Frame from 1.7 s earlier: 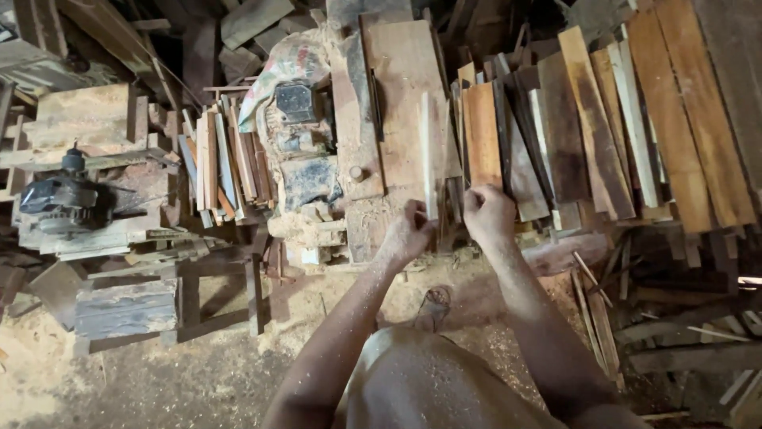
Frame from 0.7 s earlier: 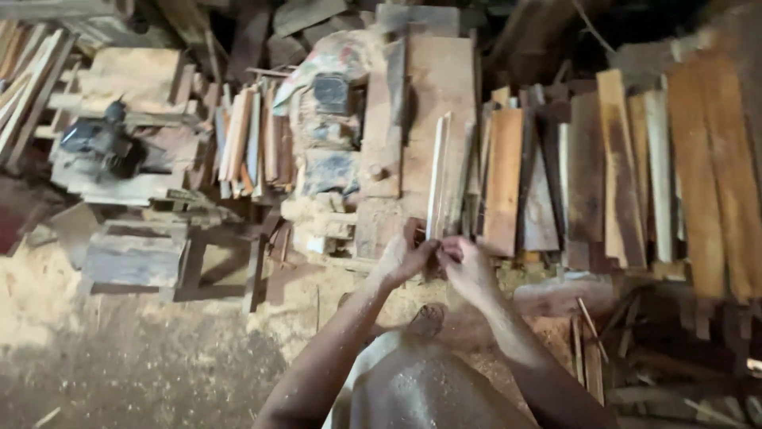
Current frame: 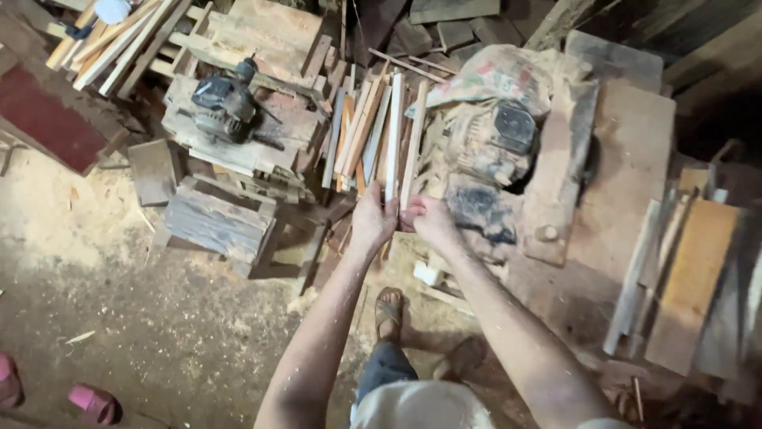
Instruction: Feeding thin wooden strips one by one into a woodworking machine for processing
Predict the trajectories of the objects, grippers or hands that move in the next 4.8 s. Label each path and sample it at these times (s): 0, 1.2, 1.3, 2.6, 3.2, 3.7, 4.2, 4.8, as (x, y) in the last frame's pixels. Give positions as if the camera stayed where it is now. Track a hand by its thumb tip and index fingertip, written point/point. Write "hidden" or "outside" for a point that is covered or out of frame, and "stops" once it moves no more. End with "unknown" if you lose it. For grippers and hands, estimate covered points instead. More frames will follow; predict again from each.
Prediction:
white wooden strip: (394, 137) (412, 146) (412, 146) hidden hidden hidden hidden hidden
pale board with one brown face: (726, 310) (726, 310) (726, 310) (738, 315) outside (595, 319) (570, 286) (577, 262)
left hand: (393, 199)/(386, 191) (488, 252)/(485, 236) (542, 283)/(537, 263) (663, 323)/(675, 301) outside (607, 341)/(579, 341) (565, 386)/(540, 327) (554, 348)/(559, 301)
right hand: (399, 216)/(402, 203) (480, 268)/(482, 243) (533, 285)/(536, 261) (697, 346)/(716, 347) (739, 385)/outside (601, 301)/(610, 290) (567, 270)/(573, 263) (578, 243)/(584, 237)

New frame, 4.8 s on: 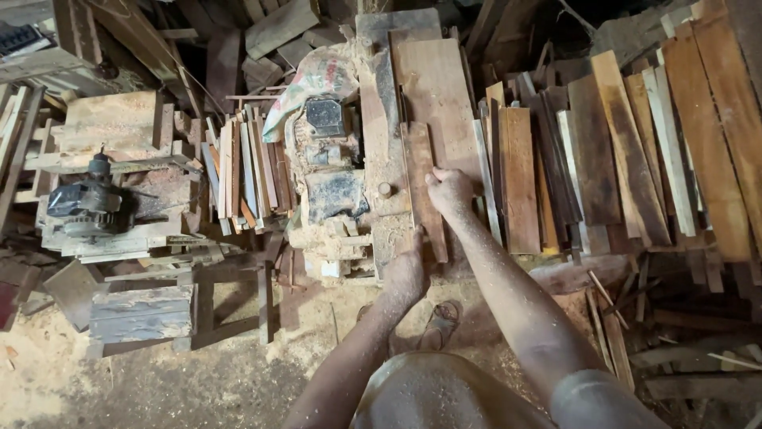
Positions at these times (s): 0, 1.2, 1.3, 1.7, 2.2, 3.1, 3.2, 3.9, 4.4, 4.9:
pale board with one brown face: (424, 193) (436, 243) (443, 257) (445, 227) (428, 217) (424, 178) (423, 171) (427, 200) (508, 200) (426, 225)
left hand: (431, 273)/(420, 232) (430, 286)/(430, 299) (431, 289)/(438, 308) (433, 280)/(440, 280) (437, 301)/(423, 255) (425, 260)/(420, 216) (429, 250)/(419, 211) (438, 268)/(419, 245) (486, 240)/(477, 222) (428, 277)/(422, 268)
right hand: (423, 178)/(429, 171) (457, 261)/(447, 238) (442, 267)/(443, 246) (452, 198)/(453, 190) (426, 194)/(430, 191) (426, 199)/(430, 191) (424, 193)/(429, 183) (426, 225)/(439, 222) (508, 212)/(522, 198) (428, 215)/(434, 206)

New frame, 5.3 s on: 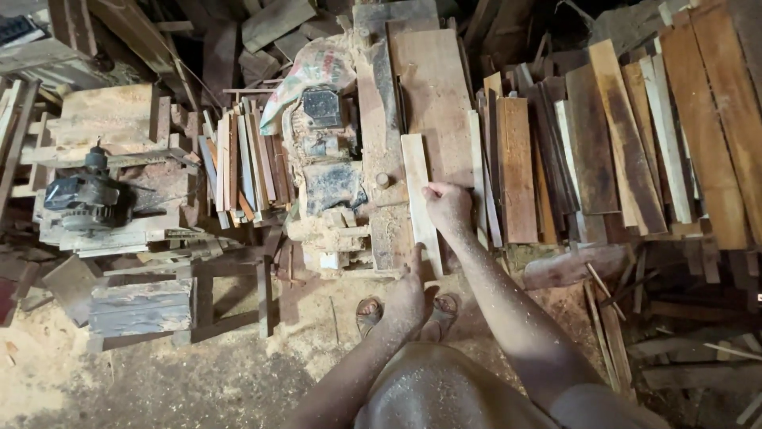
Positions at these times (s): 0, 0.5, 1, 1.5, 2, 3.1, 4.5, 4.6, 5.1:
pale board with one brown face: (420, 205) (419, 187) (419, 170) (421, 200) (440, 207) (419, 190) (421, 208) (426, 228) (441, 203)
left hand: (439, 292)/(421, 246) (424, 269)/(418, 227) (428, 249)/(418, 210) (434, 279)/(426, 239) (439, 278)/(450, 274) (420, 274)/(416, 229) (442, 257)/(427, 260) (441, 271)/(431, 272) (443, 277)/(447, 286)
right hand: (421, 190)/(425, 185) (419, 170)/(421, 165) (424, 196)/(428, 189) (434, 223)/(434, 219) (419, 226)/(436, 225) (417, 175)/(421, 172) (432, 232)/(431, 227) (444, 256)/(437, 239) (443, 188)/(449, 182)

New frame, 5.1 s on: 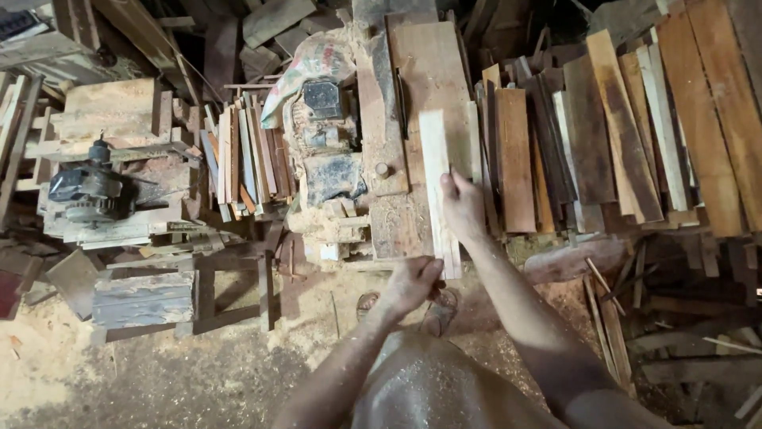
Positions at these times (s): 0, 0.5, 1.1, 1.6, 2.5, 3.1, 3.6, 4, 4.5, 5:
pale board with one brown face: (439, 193) (419, 199) (416, 175) (413, 151) (416, 172) (469, 190) (418, 205) (415, 198) (411, 174) (407, 132)
left hand: (441, 265)/(445, 275) (436, 282)/(420, 238) (427, 255)/(417, 209) (419, 228)/(417, 185) (431, 229)/(414, 213) (464, 215)/(464, 214) (428, 272)/(419, 260) (428, 281)/(419, 239) (418, 250)/(412, 206) (424, 207)/(414, 161)
right hand: (441, 177)/(447, 172) (413, 184)/(419, 180) (411, 161)/(417, 156) (412, 172)/(417, 164) (418, 194)/(429, 197) (450, 208)/(477, 189) (414, 190)/(418, 184) (414, 182)/(418, 177) (410, 157)/(412, 154) (410, 162)/(412, 161)

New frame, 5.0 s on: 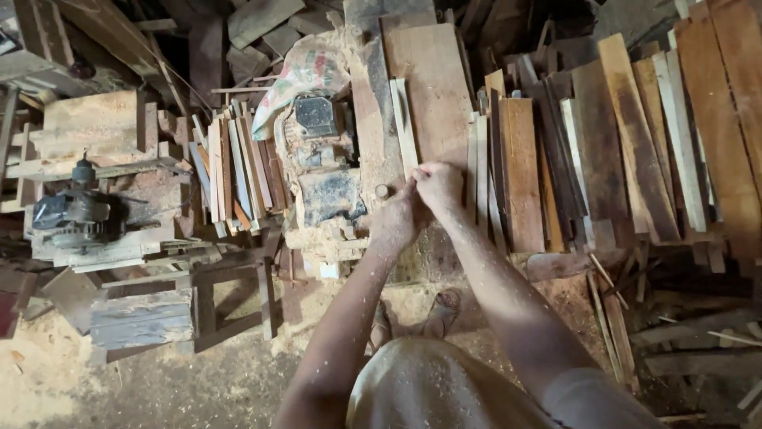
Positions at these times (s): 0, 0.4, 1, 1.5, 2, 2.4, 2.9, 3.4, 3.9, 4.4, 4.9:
pale board with one brown face: (407, 145) (417, 212) (430, 217) (419, 224) (414, 202) (410, 177) (409, 158) (421, 221) (522, 168) (554, 166) (543, 175)
pale narrow wooden strip: (482, 176) (482, 176) (482, 176) (482, 176) (482, 176) (482, 176) (482, 176) (482, 176) (482, 176) (482, 176) (484, 208)
pale narrow wooden strip: (472, 178) (472, 178) (472, 178) (472, 178) (472, 178) (472, 178) (472, 178) (472, 178) (472, 178) (464, 182) (468, 212)
left hand: (427, 227)/(415, 179) (441, 273)/(431, 279) (437, 297)/(437, 294) (446, 317)/(423, 265) (425, 291)/(420, 244) (433, 263)/(418, 217) (434, 244)/(419, 198) (446, 310)/(427, 260) (497, 267)/(457, 229) (499, 253)/(469, 228) (506, 289)/(492, 261)
right hand: (411, 175)/(413, 173) (426, 247)/(426, 243) (427, 210)/(432, 206) (411, 211)/(419, 204) (406, 186)/(414, 180) (414, 199)/(419, 193) (414, 185)/(419, 179) (423, 249)/(434, 244) (505, 209)/(524, 202) (545, 190)/(556, 183) (476, 251)/(475, 250)

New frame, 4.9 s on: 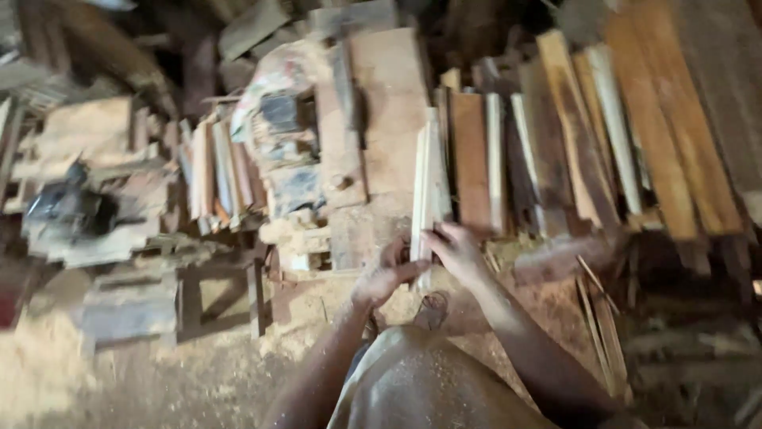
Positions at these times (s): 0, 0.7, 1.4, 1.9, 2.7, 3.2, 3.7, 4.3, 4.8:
pale narrow wooden strip: (429, 191) (226, 182) (210, 161) (217, 167) stops
pale narrow wooden strip: (419, 197) (186, 173) (197, 162) hidden hidden hidden hidden hidden hidden
long orange board with dark stain: (577, 129) (577, 129) (577, 129) (577, 129) (552, 135) (434, 210) (367, 245) (384, 234) (381, 225)
left hand: (435, 261)/(429, 237) (197, 231)/(185, 215) (215, 212)/(207, 200) (276, 230)/(283, 220) (484, 240)/(480, 224) (443, 272)/(437, 266) (313, 263)/(345, 292) (399, 307)/(398, 310) (400, 323)/(386, 289)
right hand: (423, 232)/(425, 233) (214, 209)/(229, 204) (206, 196)/(220, 187) (273, 215)/(280, 195) (538, 166)/(546, 167) (451, 219)/(449, 216) (383, 242)/(360, 227) (379, 208)/(388, 203) (373, 206)/(378, 200)

